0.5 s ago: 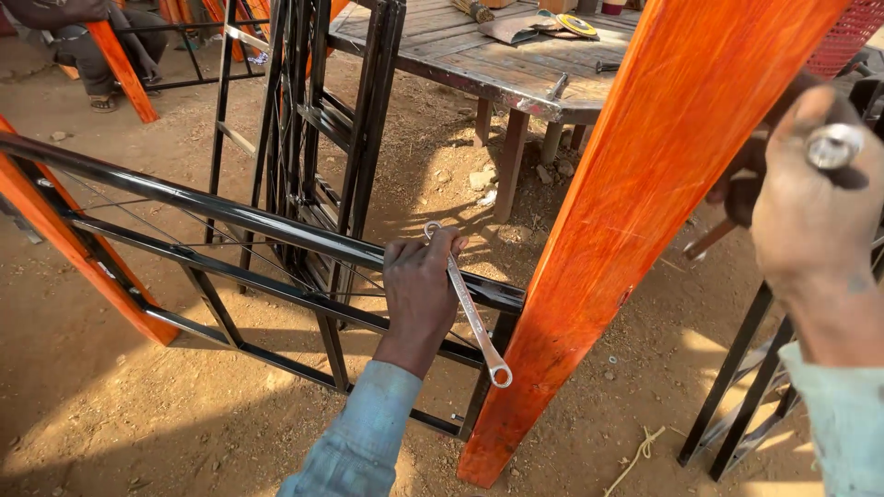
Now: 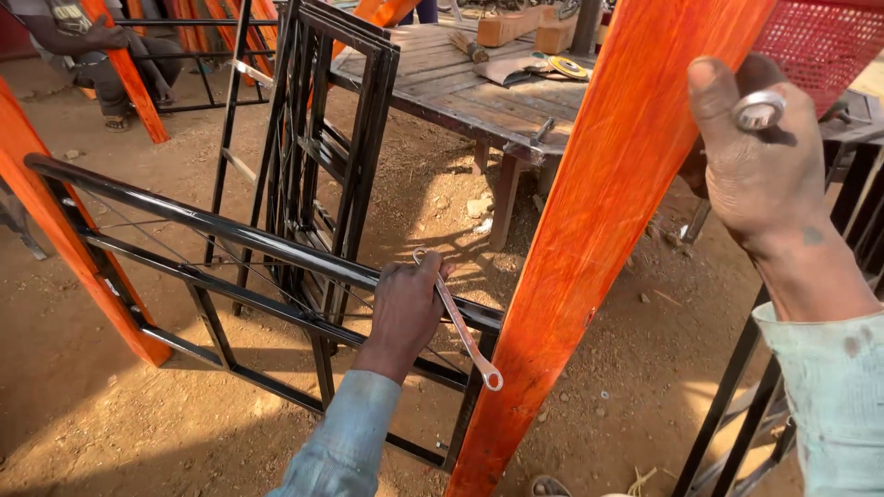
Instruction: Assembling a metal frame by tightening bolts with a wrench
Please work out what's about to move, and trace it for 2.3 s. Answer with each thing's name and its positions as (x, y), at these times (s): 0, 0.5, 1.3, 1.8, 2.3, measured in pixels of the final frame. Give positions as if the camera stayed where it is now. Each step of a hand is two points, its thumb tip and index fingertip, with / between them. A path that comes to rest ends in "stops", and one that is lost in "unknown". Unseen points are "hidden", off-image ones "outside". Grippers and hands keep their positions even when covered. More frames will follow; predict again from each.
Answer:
black metal frame with orange wooden posts: (315, 326) (341, 293) (363, 273) (373, 269) (385, 263)
silver ring wrench: (457, 320) (467, 296) (483, 268) (495, 258) (497, 251)
silver socket wrench: (756, 115) (723, 85) (699, 76) (678, 89) (667, 91)
left hand: (428, 279)/(438, 275) (431, 269)/(452, 255) (459, 245)/(470, 231) (487, 225)/(479, 230) (488, 222)/(482, 226)
right hand: (693, 74)/(748, 159) (674, 58)/(687, 110) (661, 54)/(647, 72) (650, 70)/(651, 107) (647, 75)/(650, 104)

